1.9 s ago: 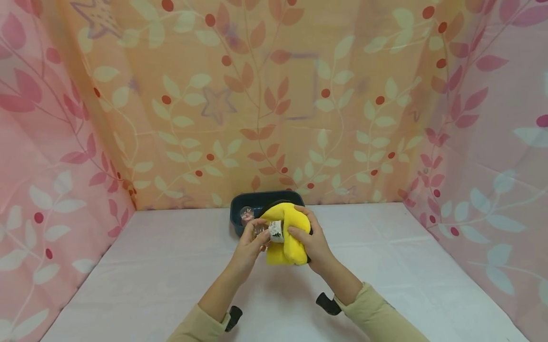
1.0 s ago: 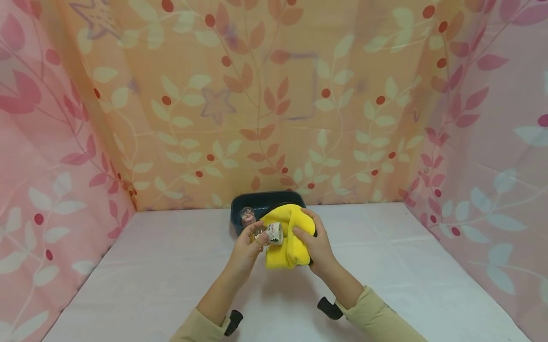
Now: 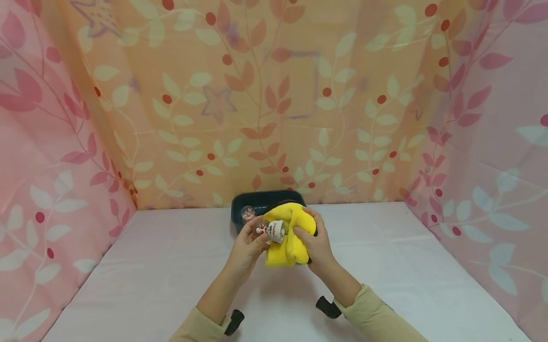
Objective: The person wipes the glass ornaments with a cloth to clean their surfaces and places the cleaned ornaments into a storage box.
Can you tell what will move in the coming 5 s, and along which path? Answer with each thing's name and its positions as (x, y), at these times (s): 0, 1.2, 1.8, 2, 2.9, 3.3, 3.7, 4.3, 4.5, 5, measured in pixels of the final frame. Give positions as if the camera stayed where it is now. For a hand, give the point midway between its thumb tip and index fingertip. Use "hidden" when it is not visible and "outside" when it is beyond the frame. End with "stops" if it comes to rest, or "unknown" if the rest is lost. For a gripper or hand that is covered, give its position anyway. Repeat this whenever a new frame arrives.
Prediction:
yellow cleaning cloth: (291, 234) (303, 236) (322, 236) (324, 237) (327, 234) (327, 235) (326, 235) (330, 233) (332, 233) (338, 233)
glass globe with white base: (271, 230) (264, 220) (267, 208) (271, 208) (271, 215) stops
left hand: (266, 226) (264, 220) (266, 209) (270, 210) (268, 217) (266, 212) (264, 208) (269, 230) (278, 244) (291, 255)
right hand: (296, 220) (310, 222) (329, 224) (331, 224) (335, 222) (335, 221) (334, 221) (339, 220) (342, 219) (347, 220)

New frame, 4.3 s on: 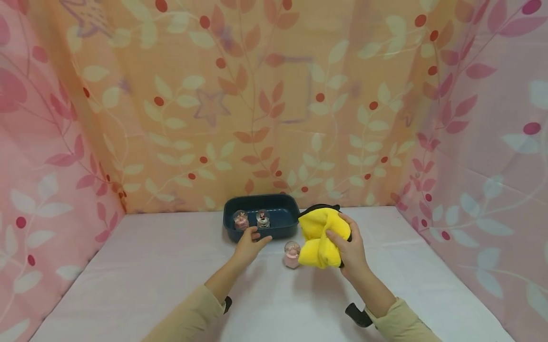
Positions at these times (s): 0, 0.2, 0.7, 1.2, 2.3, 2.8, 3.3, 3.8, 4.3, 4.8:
yellow cleaning cloth: (324, 237) (326, 238) (331, 238) (333, 237) (327, 239) (320, 234) (306, 228) (297, 234) (288, 235) (291, 235)
glass globe with pink base: (292, 255) (292, 255) (292, 255) (292, 253) (275, 239) (268, 236) (276, 237) (277, 236) (275, 240) (279, 243)
left hand: (262, 234) (271, 249) (284, 260) (292, 258) (277, 247) (271, 247) (278, 245) (276, 239) stops
right hand: (332, 224) (335, 223) (340, 224) (343, 224) (336, 225) (328, 220) (315, 216) (300, 223) (286, 226) (297, 220)

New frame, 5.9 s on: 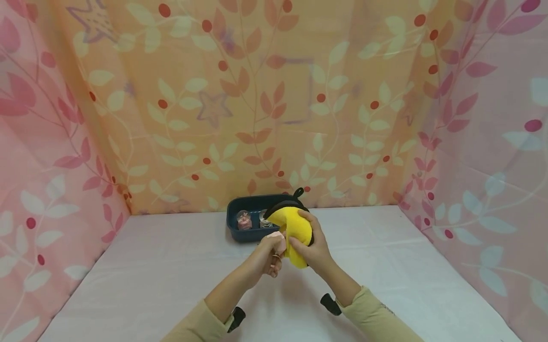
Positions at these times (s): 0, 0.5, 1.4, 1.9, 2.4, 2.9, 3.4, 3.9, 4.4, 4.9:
yellow cleaning cloth: (292, 233) (294, 233) (297, 235) (294, 232) (295, 233) (298, 231) stops
glass globe with pink base: (279, 241) (280, 239) (281, 238) (276, 232) (279, 236) (282, 235) (282, 235) (278, 229) (278, 236) (281, 235)
left hand: (283, 245) (278, 236) (278, 237) (276, 233) (278, 234) (283, 237) (280, 236) (276, 233) (279, 236) (282, 237)
right hand: (292, 228) (294, 226) (305, 221) (294, 226) (295, 228) (297, 223) (304, 220) (309, 217) (295, 226) (297, 223)

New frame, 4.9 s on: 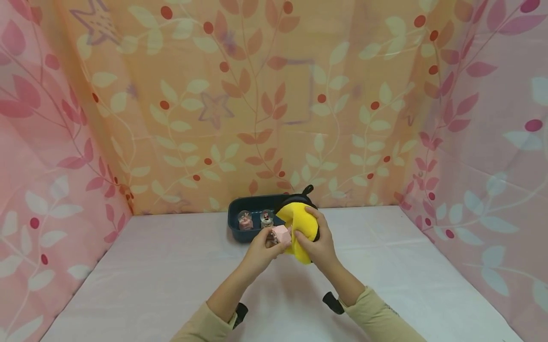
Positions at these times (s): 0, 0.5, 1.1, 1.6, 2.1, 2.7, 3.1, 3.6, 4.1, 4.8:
yellow cleaning cloth: (300, 230) (300, 231) (298, 232) (296, 234) (301, 236) (299, 238) (298, 238) (290, 236) (291, 237) (296, 235)
glass globe with pink base: (282, 235) (285, 235) (282, 236) (281, 233) (269, 231) (272, 238) (276, 241) (274, 238) (277, 241) (273, 238)
left hand: (283, 237) (281, 234) (277, 235) (279, 237) (268, 228) (274, 243) (273, 243) (276, 238) (276, 241) (267, 233)
right hand: (298, 223) (307, 218) (300, 223) (301, 222) (308, 223) (306, 223) (302, 224) (288, 230) (294, 226) (299, 225)

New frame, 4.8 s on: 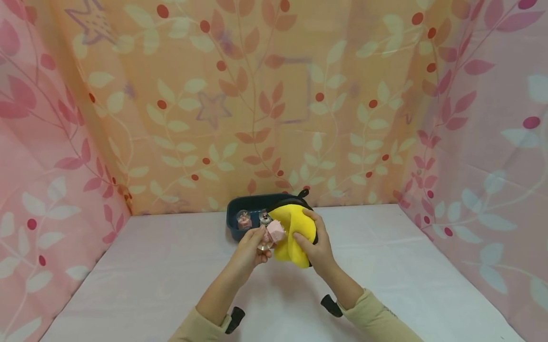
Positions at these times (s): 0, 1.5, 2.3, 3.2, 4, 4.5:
left hand: (265, 232) (268, 235) (277, 244) (272, 235) stops

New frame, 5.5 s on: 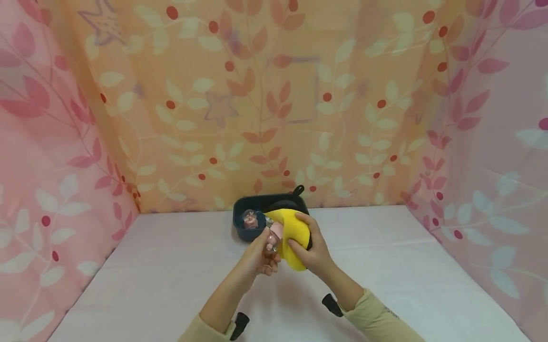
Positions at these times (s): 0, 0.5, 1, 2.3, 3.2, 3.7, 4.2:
left hand: (272, 239) (272, 244) (274, 241) (274, 232) (270, 229) (271, 226) (275, 227)
right hand: (292, 230) (305, 218) (287, 230) (298, 224) (296, 229) (306, 224) (300, 225)

